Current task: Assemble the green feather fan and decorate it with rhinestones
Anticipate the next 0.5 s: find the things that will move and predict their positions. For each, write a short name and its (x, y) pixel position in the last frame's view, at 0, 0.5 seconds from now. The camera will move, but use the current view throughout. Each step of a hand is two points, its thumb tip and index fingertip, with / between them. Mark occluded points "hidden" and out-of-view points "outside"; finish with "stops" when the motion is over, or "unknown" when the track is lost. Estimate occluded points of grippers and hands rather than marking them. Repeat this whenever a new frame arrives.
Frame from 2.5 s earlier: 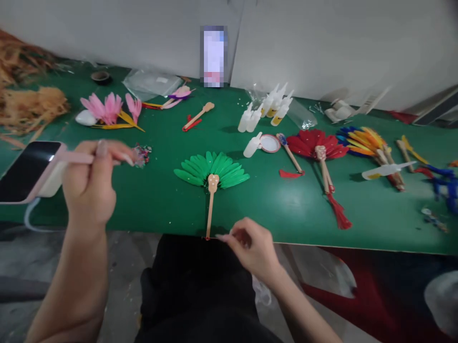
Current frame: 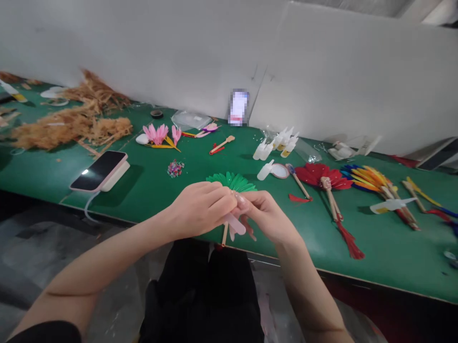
pink rhinestone picker pen: (233, 222) (250, 171)
left hand: (240, 208)/(229, 212) (272, 168)/(242, 168)
right hand: (233, 195)/(232, 221) (270, 146)/(269, 178)

